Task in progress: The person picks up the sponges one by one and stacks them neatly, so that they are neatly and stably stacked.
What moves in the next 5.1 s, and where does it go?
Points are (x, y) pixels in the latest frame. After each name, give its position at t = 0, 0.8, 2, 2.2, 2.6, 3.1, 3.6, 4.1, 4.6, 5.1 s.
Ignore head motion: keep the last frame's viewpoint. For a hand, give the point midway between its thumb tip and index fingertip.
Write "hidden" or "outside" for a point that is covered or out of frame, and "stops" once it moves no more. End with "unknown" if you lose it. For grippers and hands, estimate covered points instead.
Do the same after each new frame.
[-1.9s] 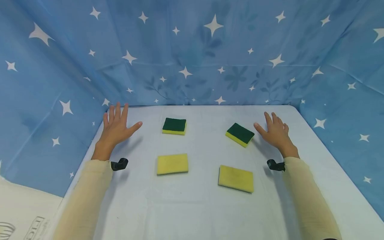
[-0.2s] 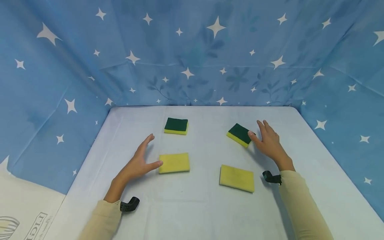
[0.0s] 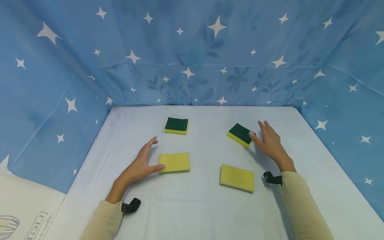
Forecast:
left hand: (162, 152) (168, 160) (168, 163) stops
right hand: (258, 127) (258, 133) (260, 147) (258, 149) (254, 155) (249, 166) (246, 176) (243, 179) (243, 178) (242, 173)

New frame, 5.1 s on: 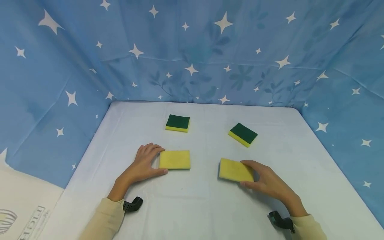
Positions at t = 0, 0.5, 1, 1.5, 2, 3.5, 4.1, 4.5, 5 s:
yellow sponge: (236, 171) (230, 165) (224, 162) (220, 158) (213, 155) (186, 154) (175, 156) stops
right hand: (244, 173) (237, 168) (231, 164) (227, 160) (220, 157) (193, 155) (183, 157) stops

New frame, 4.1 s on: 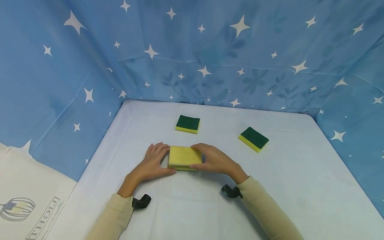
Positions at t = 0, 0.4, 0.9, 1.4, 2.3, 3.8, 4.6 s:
right hand: (193, 158) (192, 160) (192, 160) (193, 158) (225, 142) (265, 140) (265, 142)

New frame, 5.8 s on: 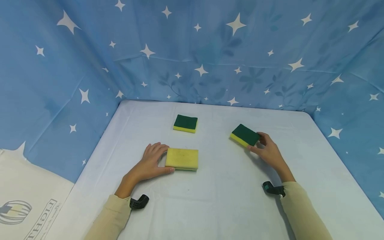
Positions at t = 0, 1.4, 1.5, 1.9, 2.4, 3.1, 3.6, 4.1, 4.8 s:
green and yellow sponge: (245, 136) (223, 139) (220, 139) (212, 142) (204, 146) (190, 151) (187, 152) (185, 154) (185, 155)
right hand: (257, 139) (234, 141) (232, 141) (224, 144) (215, 148) (202, 152) unknown

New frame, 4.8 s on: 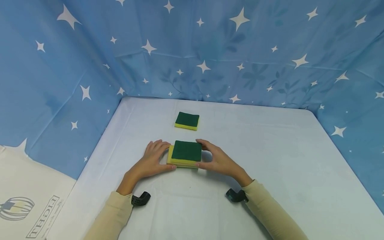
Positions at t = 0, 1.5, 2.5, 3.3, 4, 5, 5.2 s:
green and yellow sponge: (187, 121) (187, 121) (187, 121) (188, 121) (188, 121) (197, 125) (197, 126)
right hand: (198, 152) (204, 119) (200, 119) unknown

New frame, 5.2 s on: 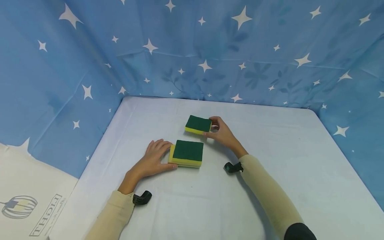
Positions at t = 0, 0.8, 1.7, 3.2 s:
green and yellow sponge: (198, 125) (196, 129) (193, 139) hidden
right hand: (209, 126) (208, 130) (206, 141) unknown

